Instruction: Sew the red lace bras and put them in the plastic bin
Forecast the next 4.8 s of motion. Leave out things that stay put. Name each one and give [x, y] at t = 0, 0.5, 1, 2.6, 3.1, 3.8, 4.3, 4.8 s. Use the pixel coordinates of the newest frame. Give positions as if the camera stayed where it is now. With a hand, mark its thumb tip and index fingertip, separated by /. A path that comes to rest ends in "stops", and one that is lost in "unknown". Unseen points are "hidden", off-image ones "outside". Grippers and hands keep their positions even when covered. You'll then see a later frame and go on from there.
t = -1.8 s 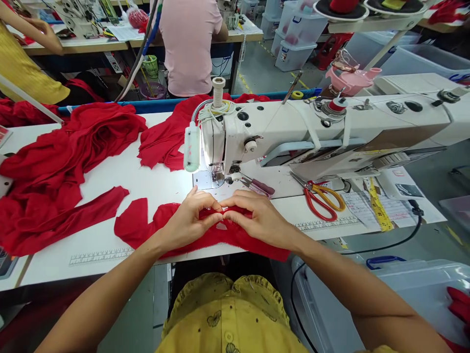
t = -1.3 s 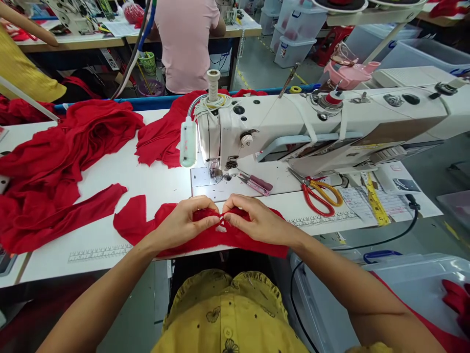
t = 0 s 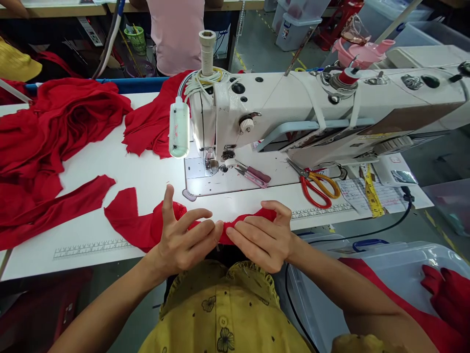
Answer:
red lace bra: [224, 232] [219, 231] [219, 227] [273, 266] outside hidden hidden hidden
red lace bra: hidden hidden hidden hidden hidden hidden [25, 195] outside
left hand: [211, 228]/[225, 233] [216, 215]/[214, 213] [219, 207]/[215, 211] unknown
right hand: [233, 239]/[223, 240] [228, 212]/[228, 217] [226, 208]/[226, 213] [350, 253]/[330, 235] outside [201, 221]/[185, 228] [191, 207]/[179, 216] [192, 208]/[178, 216]

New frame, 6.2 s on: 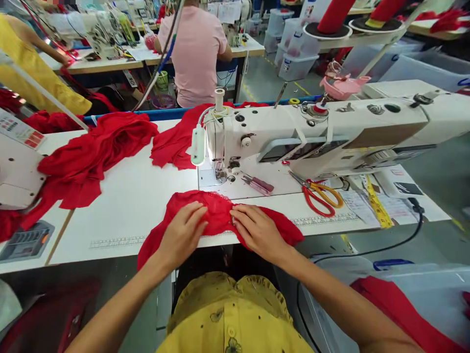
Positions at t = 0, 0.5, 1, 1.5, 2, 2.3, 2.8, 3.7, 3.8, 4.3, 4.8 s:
red lace bra: [219, 216] [221, 217] [185, 226] [235, 239] [222, 201] [220, 200] [218, 200] [217, 201] [216, 200] [218, 199] [218, 194]
left hand: [199, 219]/[203, 206] [198, 220]/[200, 205] [234, 246]/[229, 239] [164, 248]/[170, 240] [211, 217]/[215, 203] [210, 215]/[218, 202] [150, 213]/[165, 191] [212, 196]/[212, 190] [211, 198]/[210, 186] [211, 203]/[218, 200] [215, 202]/[216, 192]
right hand: [241, 218]/[231, 209] [246, 213]/[243, 206] [235, 224]/[221, 207] [288, 220]/[293, 219] [234, 215]/[232, 204] [226, 202]/[220, 197] [226, 202]/[220, 196] [220, 198]/[228, 200] [219, 199]/[226, 200] [222, 201]/[219, 197] [219, 203]/[219, 191]

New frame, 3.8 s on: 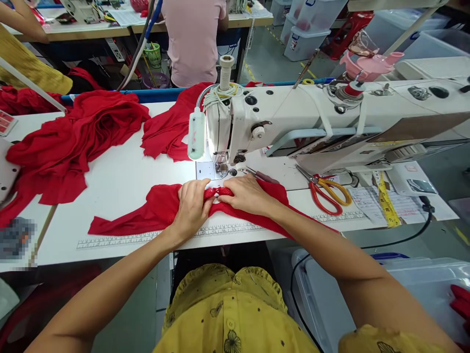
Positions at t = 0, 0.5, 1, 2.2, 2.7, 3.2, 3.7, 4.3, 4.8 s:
left hand: [211, 195]/[209, 182] [210, 201]/[218, 197] [215, 199]/[217, 187] [217, 204]/[214, 180] [218, 207]/[214, 180] [218, 207]/[213, 180] [218, 207]/[214, 180] [217, 206]/[217, 188] [218, 206]/[213, 183]
right hand: [219, 196]/[228, 196] [224, 199]/[219, 193] [220, 201]/[220, 186] [225, 209]/[224, 184] stops

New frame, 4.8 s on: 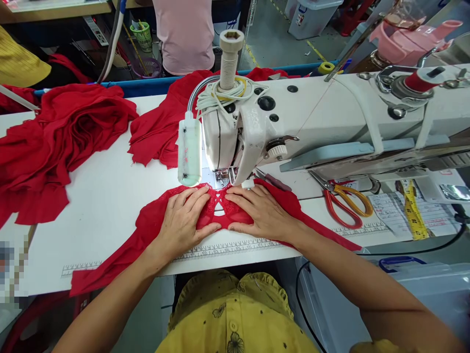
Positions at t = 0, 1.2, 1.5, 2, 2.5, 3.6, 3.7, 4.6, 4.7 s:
red lace bra: [219, 206] [221, 205] [220, 205] [219, 206] [221, 205] [221, 223] [221, 223] [220, 215] [220, 215]
left hand: [218, 223]/[212, 195] [218, 221]/[218, 200] [217, 221]/[217, 200] [217, 217]/[214, 193] [212, 200]/[211, 190] [207, 224]/[214, 226] [206, 226]/[213, 229] [212, 206]/[212, 210] [212, 205]/[213, 210]
right hand: [229, 226]/[225, 198] [229, 227]/[225, 197] [229, 226]/[225, 197] [228, 226]/[221, 197] [232, 225]/[224, 203] [236, 222]/[229, 223] [235, 222]/[229, 224] [225, 204]/[224, 204] [226, 204]/[220, 200]

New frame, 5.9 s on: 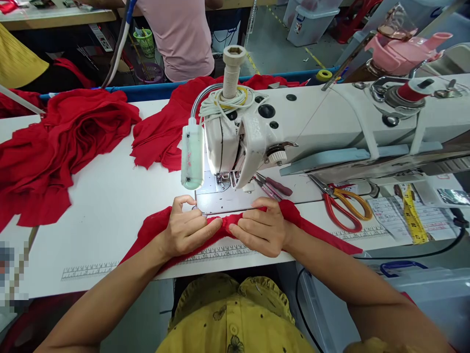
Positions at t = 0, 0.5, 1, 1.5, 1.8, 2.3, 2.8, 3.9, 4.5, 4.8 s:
red lace bra: [225, 226] [223, 227] [220, 218] [218, 211] stops
left hand: [213, 221]/[221, 223] [218, 214]/[219, 214] [207, 210]/[218, 206] [210, 219]/[215, 208] [211, 220]/[215, 208] [211, 218]/[217, 206] [208, 219]/[221, 204] [217, 228]/[212, 195] stops
right hand: [237, 226]/[235, 234] [227, 211]/[228, 214] [229, 207]/[221, 201] [223, 223]/[220, 202] [223, 222]/[221, 204] [223, 220]/[224, 203] [224, 218]/[222, 198] [223, 227]/[220, 193] stops

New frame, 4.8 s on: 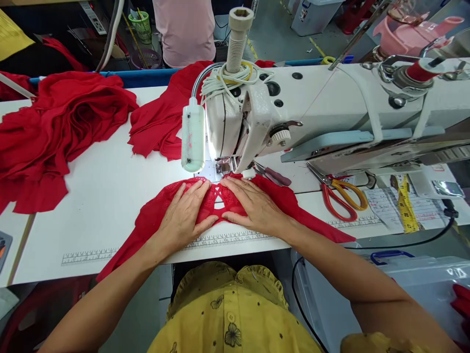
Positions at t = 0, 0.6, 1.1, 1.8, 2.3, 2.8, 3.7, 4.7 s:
red lace bra: [218, 199] [219, 200] [219, 200] [217, 200] [219, 201] [217, 204] [211, 208] [213, 208]
right hand: [223, 215]/[219, 179] [222, 216]/[219, 181] [222, 217]/[219, 181] [222, 217]/[219, 182] [222, 217]/[219, 182] [222, 217]/[218, 185] [213, 205]/[216, 208] [212, 205]/[216, 208]

